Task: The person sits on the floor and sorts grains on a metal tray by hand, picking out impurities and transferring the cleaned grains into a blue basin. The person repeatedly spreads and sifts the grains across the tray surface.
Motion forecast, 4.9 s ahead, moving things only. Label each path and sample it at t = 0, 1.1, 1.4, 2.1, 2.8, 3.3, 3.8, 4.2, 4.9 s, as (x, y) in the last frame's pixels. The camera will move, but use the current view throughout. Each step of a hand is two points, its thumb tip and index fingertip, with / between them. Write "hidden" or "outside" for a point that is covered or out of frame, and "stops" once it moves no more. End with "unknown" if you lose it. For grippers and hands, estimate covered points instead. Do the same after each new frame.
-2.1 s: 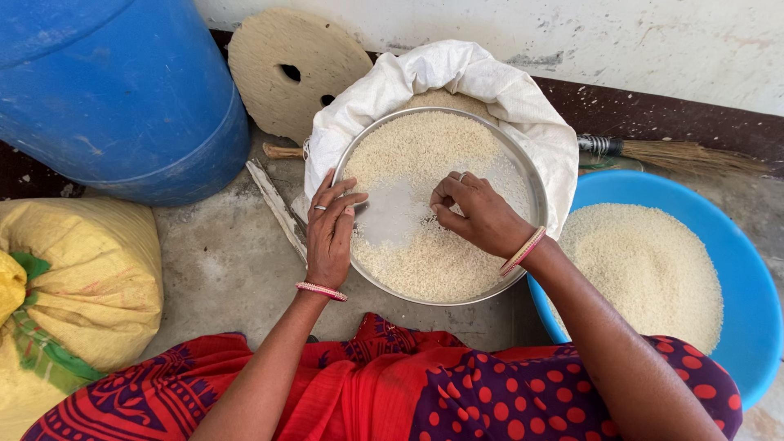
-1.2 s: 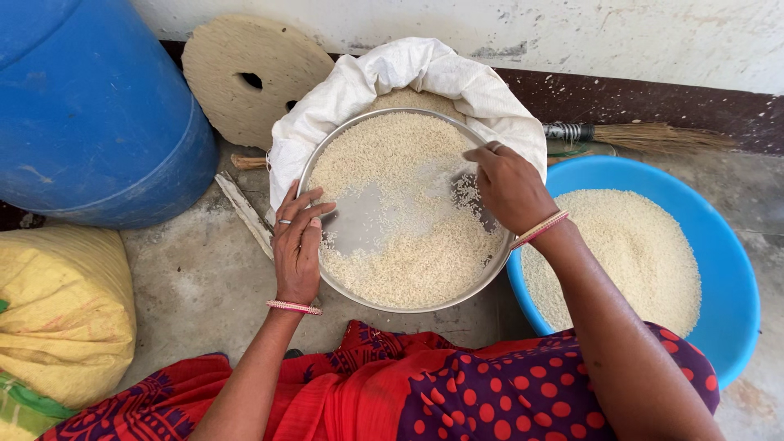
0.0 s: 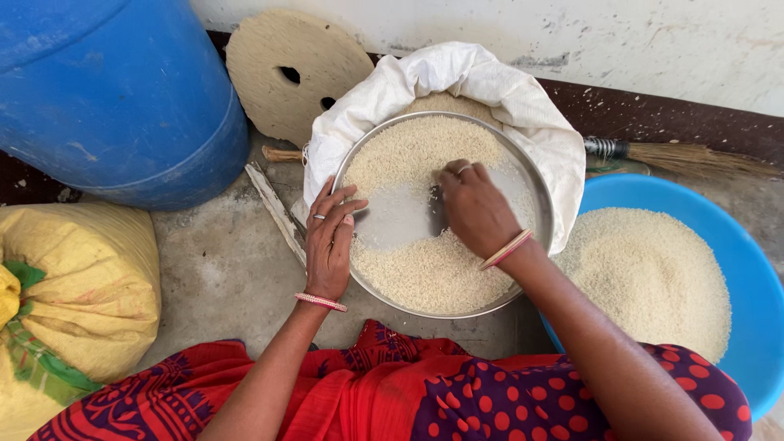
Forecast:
left hand: (345, 217)/(366, 205) (346, 216)/(368, 206) (346, 216)/(369, 205) (358, 227)/(359, 185) (360, 236)/(358, 193) (360, 238)/(365, 201) (359, 239)/(355, 196) (359, 242)/(355, 196) (357, 244)/(348, 194)
right hand: (438, 191)/(434, 170) (438, 215)/(432, 208) (427, 202)/(438, 201) (388, 308)/(396, 303) (435, 169)/(423, 153) (501, 147)/(495, 141) (523, 161)/(514, 151) (497, 177)/(485, 173) (412, 193)/(400, 186)

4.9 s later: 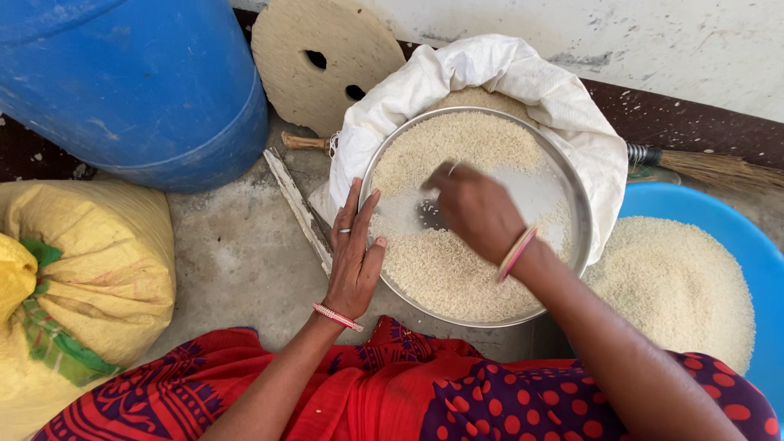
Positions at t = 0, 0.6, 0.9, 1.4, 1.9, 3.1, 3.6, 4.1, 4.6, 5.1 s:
right hand: (440, 195)/(426, 187) (529, 145)/(523, 143) (530, 160)/(520, 155) (480, 209)/(458, 201) (466, 205)/(463, 199) (479, 179)/(488, 185) (464, 211)/(456, 210) (511, 186)/(489, 176) (496, 188)/(491, 186) (488, 178)/(497, 176)

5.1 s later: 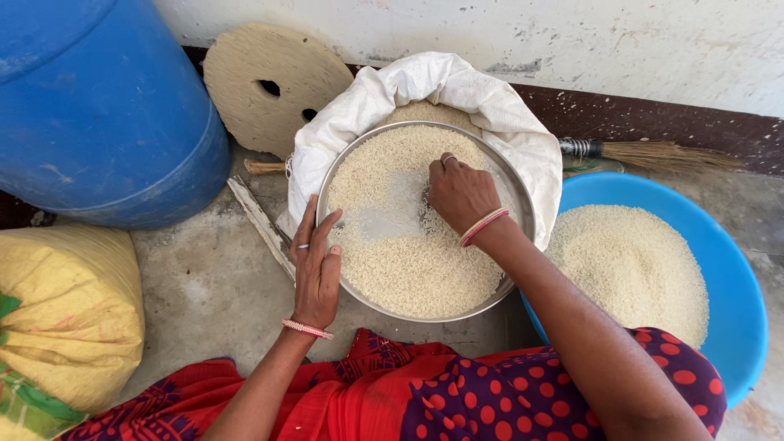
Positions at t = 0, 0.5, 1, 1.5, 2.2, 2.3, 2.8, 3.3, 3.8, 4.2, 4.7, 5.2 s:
left hand: (335, 251)/(337, 211) (340, 249)/(342, 213) (338, 249)/(343, 216) (337, 250)/(343, 216) (337, 251)/(342, 217) (337, 251)/(342, 217) (337, 251)/(343, 218) (337, 245)/(342, 215) (343, 243)/(344, 210) (345, 242)/(343, 210) (321, 245)/(326, 216) (364, 285)/(362, 270)
right hand: (438, 184)/(446, 180) (371, 330)/(375, 317) (477, 186)/(459, 182) (454, 179)/(456, 178) (461, 179)/(459, 179) (461, 177)/(458, 179) (454, 172)/(462, 173) (381, 263)/(389, 275) (376, 302)/(353, 304) (360, 311)/(339, 288) (382, 305)/(345, 257) (402, 285)/(376, 226)

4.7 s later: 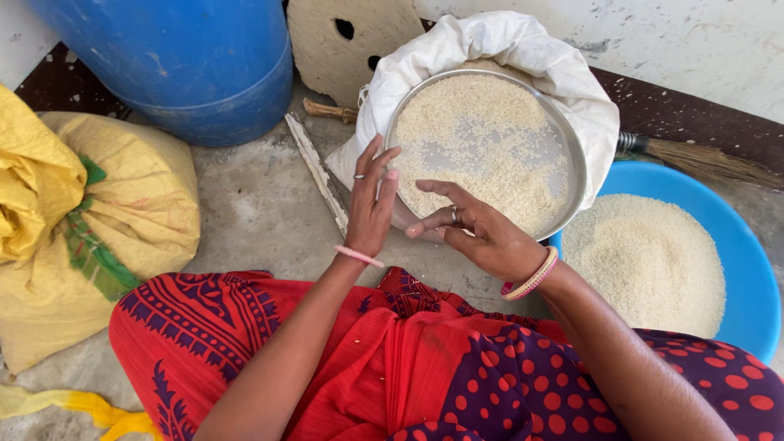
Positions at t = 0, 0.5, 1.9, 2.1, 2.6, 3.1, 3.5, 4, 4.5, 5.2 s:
left hand: (396, 172)/(401, 148) (430, 216)/(431, 201) (361, 189)/(355, 155) (374, 187)/(352, 154) (358, 175)/(351, 153) (368, 167)/(360, 154) (373, 162)/(357, 151) (347, 152)/(341, 138) (393, 141)/(388, 110) (380, 153)/(385, 118)
right hand: (445, 235)/(419, 185) (466, 223)/(452, 162) (484, 217)/(461, 192) (484, 219)/(461, 194) (480, 221)/(457, 203) (478, 227)/(458, 211) (474, 228)/(456, 215) (500, 205)/(482, 190) (585, 153)/(572, 145) (558, 180)/(535, 169)

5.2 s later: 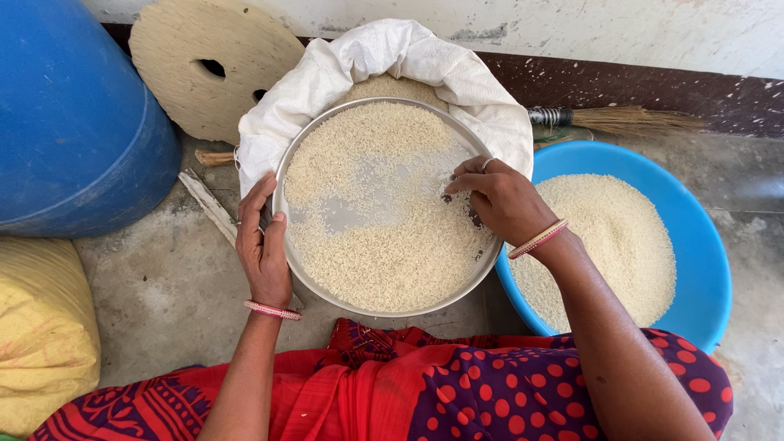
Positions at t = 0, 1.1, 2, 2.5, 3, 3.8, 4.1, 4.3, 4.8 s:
round metal tray of rice grains: (388, 207) (392, 211) (392, 211) (393, 212) (396, 215) (397, 216) (400, 211) (408, 209) (412, 210)
left hand: (279, 219)/(273, 181) (279, 217)/(279, 183) (279, 220)/(281, 184) (280, 219)/(283, 185) (280, 218)/(287, 185) (287, 213)/(293, 182) (298, 160)/(288, 126) (300, 156)/(297, 126) (306, 161)/(311, 142)
right hand: (475, 197)/(450, 191) (424, 250)/(432, 252) (445, 205)/(421, 202) (463, 176)/(456, 171) (421, 202)/(403, 189) (381, 180)/(373, 178) (469, 149)/(458, 138) (484, 154)/(471, 141) (463, 184)/(453, 187)

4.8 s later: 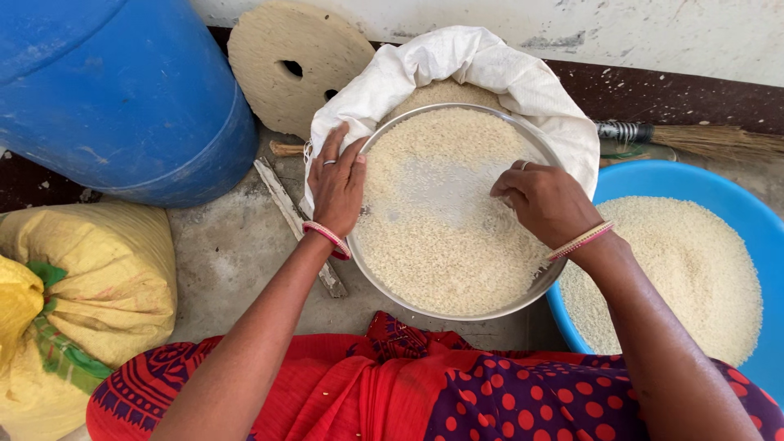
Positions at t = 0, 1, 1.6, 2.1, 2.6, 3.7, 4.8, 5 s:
right hand: (511, 191)/(501, 193) (458, 200)/(422, 188) (415, 180)/(429, 176) (381, 199)/(369, 191) (374, 201)/(371, 189) (487, 204)/(468, 198) (405, 211)/(404, 207) (444, 191)/(435, 183)

